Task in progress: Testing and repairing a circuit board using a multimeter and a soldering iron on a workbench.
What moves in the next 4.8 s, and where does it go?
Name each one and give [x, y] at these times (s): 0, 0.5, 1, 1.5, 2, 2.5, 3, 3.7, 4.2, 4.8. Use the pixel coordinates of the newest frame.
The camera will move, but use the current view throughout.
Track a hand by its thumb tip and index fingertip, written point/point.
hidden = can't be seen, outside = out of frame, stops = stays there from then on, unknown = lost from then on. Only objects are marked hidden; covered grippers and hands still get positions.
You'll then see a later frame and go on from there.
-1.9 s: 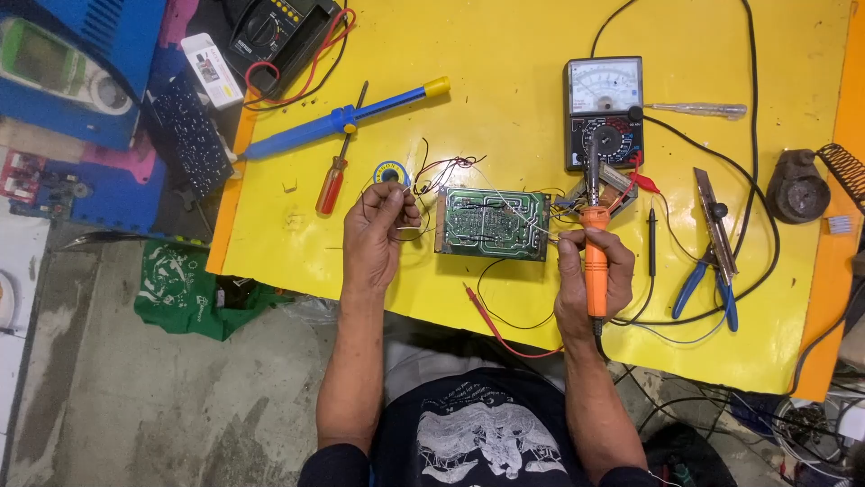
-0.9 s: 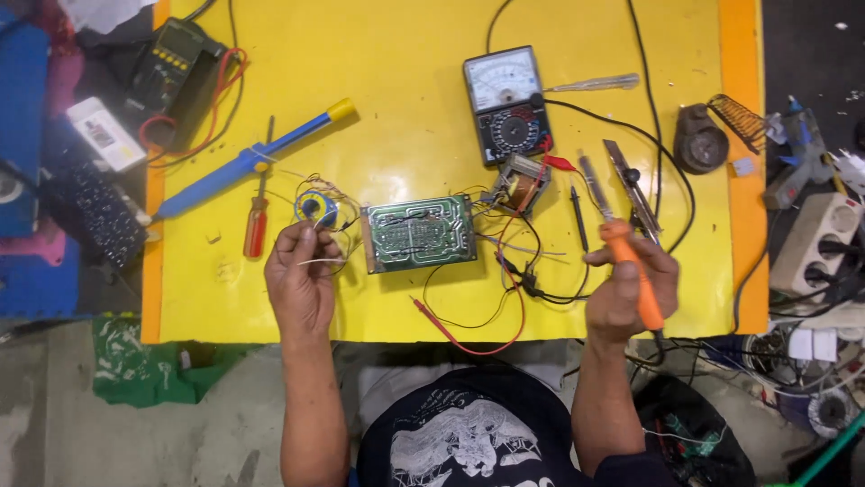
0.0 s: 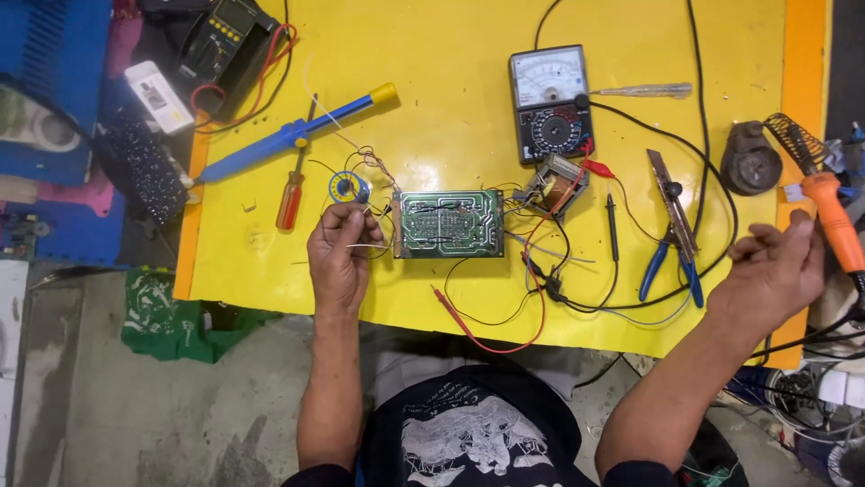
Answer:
blue-handled wire cutters: [672, 249] [672, 249] [672, 249] [672, 249] [672, 249] [674, 258] [636, 276] [498, 286] stops
short thin wire piece: [365, 245] [374, 251] [351, 249] [392, 229] [324, 249] [388, 228] [444, 244] [467, 263] stops
left hand: [362, 216]/[361, 210] [366, 218]/[369, 211] [326, 214]/[344, 227] [374, 246]/[389, 225] [309, 212]/[307, 217] [383, 241]/[385, 220] [441, 249]/[448, 240] [461, 267]/[466, 260] stops
right hand: [803, 224]/[794, 214] [404, 262]/[399, 256] [548, 254]/[544, 245] [613, 264]/[615, 261] [656, 242]/[662, 236] [683, 274]/[691, 265] [668, 268]/[637, 268] [494, 294]/[491, 254] [483, 294]/[486, 255] [484, 289]/[483, 259]

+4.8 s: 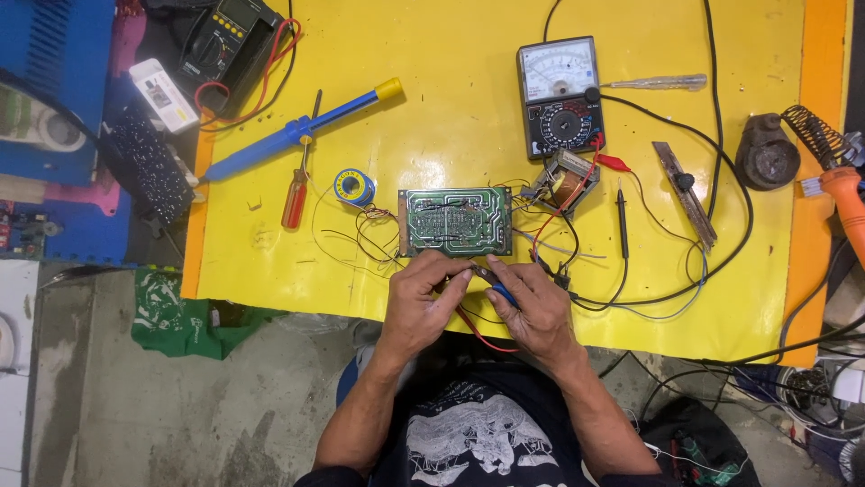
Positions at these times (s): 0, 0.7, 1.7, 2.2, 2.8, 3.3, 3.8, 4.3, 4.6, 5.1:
orange soldering iron: [845, 193] [845, 193] [845, 193] [845, 193] [845, 193] [845, 193] [850, 199] [700, 291] [590, 327] [567, 334]
blue-handled wire cutters: [499, 288] [492, 297] [556, 258] stops
short thin wire piece: [473, 269] [470, 279] [347, 237] [348, 246] [448, 283] [464, 271] [466, 274] [464, 275] [464, 278] [466, 283]
left hand: [469, 273]/[474, 265] [471, 283]/[462, 291] [327, 244]/[339, 229] [334, 256]/[347, 242] [451, 306]/[445, 297] [455, 287]/[454, 283] [465, 284]/[461, 278] [461, 284]/[458, 280] stops
right hand: [490, 290]/[489, 259] [489, 299]/[483, 273] [403, 293]/[396, 283] [383, 274]/[391, 272] [448, 279]/[452, 273] [562, 263]/[563, 249] outside [716, 343]/[730, 310] [601, 351]/[604, 330] [578, 354]/[580, 340]

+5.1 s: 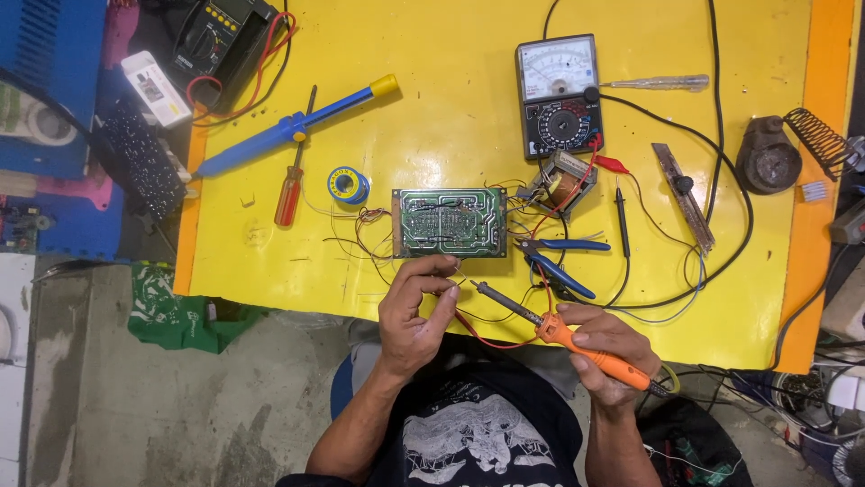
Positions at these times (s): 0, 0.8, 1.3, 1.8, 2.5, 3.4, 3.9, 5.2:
orange soldering iron: [564, 335] [561, 333] [569, 326] [559, 328] [557, 327] [519, 210] [527, 237] [566, 287]
green circuit board: [450, 222] [450, 222] [450, 222] [450, 222] [450, 222] [457, 223] [463, 238] [465, 239]
short thin wire piece: [462, 281] [464, 282] [463, 281] [459, 278] [460, 277] [453, 218] [472, 239] [488, 235]
left hand: [454, 288]/[453, 285] [457, 290]/[455, 287] [455, 291]/[454, 287] [450, 285]/[448, 284] [454, 285]/[451, 283] [446, 217]/[444, 217] [470, 241]/[464, 241] [483, 234]/[480, 237]
right hand: [575, 355]/[577, 341] [572, 352]/[572, 336] [584, 349]/[587, 331] [574, 349]/[573, 334] [571, 348]/[569, 332] [489, 241]/[513, 206] [495, 266]/[520, 247] [560, 317]/[573, 291]

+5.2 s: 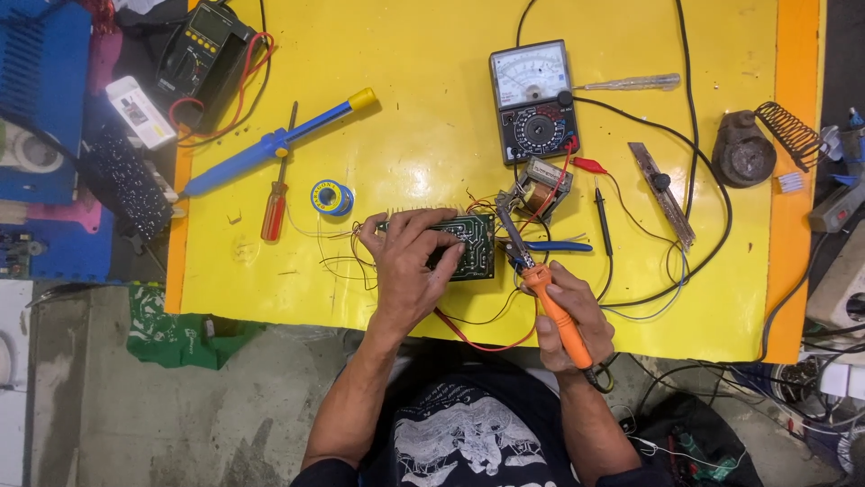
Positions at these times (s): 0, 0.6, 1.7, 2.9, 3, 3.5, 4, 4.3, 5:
orange soldering iron: [543, 289] [542, 308] [538, 306] [539, 306] [538, 306] [536, 306] [726, 294] [841, 272] [828, 194]
right hand: [542, 319]/[554, 292] [542, 323]/[543, 307] [541, 322]/[541, 306] [544, 324]/[544, 308] [541, 322]/[542, 306] [542, 323]/[541, 307] [740, 318]/[746, 295] [850, 287]/[854, 272] [693, 226]/[694, 212]

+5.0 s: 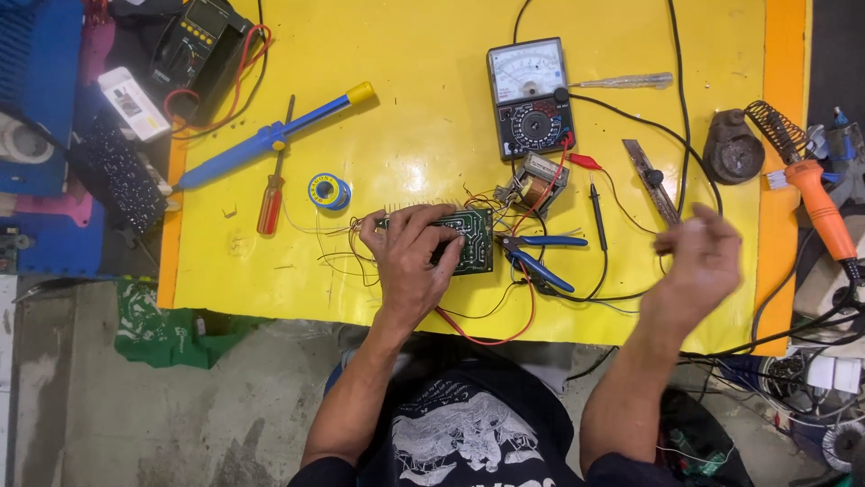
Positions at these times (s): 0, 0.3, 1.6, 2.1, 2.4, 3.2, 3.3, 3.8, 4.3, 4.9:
blue-handled wire cutters: [531, 253] [531, 253] [531, 253] [531, 253] [531, 253] [531, 253] [531, 253] [531, 253] [531, 258] [615, 256]
left hand: [462, 233]/[456, 235] [464, 235]/[459, 235] [445, 234]/[444, 233] [448, 239]/[445, 238] [445, 235]/[443, 235] [447, 237]/[445, 238] stops
right hand: [685, 221]/[685, 208] [475, 247]/[480, 216] [477, 235]/[470, 223] [476, 235]/[470, 224] [475, 239]/[467, 231] [477, 245]/[467, 238] [478, 244]/[464, 237] [477, 243]/[458, 236] [523, 274]/[542, 239] [613, 254]/[614, 243]

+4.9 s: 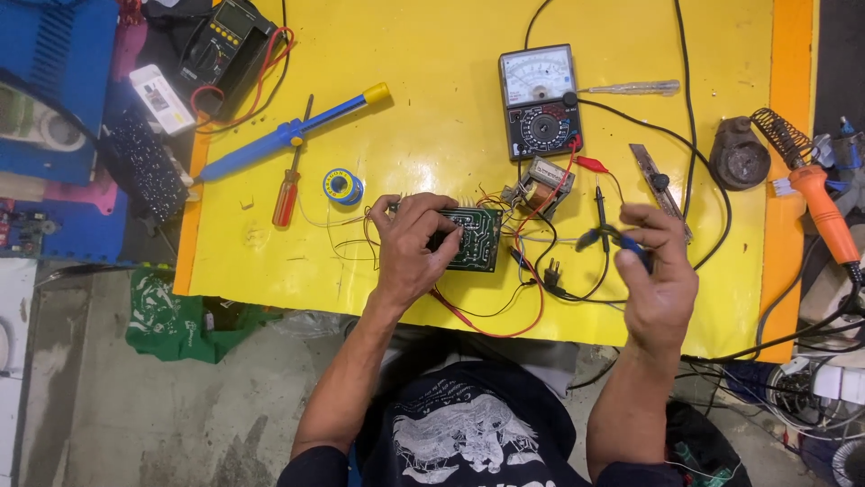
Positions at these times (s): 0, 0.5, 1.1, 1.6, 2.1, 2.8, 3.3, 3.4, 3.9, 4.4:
blue-handled wire cutters: [619, 241] [554, 218] [475, 291] [474, 286] [473, 284] [472, 283] [475, 285] [475, 286] [508, 207] [518, 201]
left hand: [462, 227]/[456, 229] [466, 231]/[459, 232] [460, 235]/[455, 237] [462, 236]/[454, 239] [461, 237]/[454, 238] [461, 238]/[452, 238] [458, 236]/[449, 237] [455, 233]/[448, 234] [445, 224]/[439, 226] [440, 217]/[437, 211]
right hand: [619, 250]/[620, 240] [527, 230]/[555, 176] [474, 285]/[452, 284] [472, 276]/[450, 289] [472, 272]/[455, 292] [463, 268]/[453, 301] [471, 270]/[451, 279] [469, 269]/[450, 288] [490, 212]/[496, 199] [500, 207]/[500, 197]

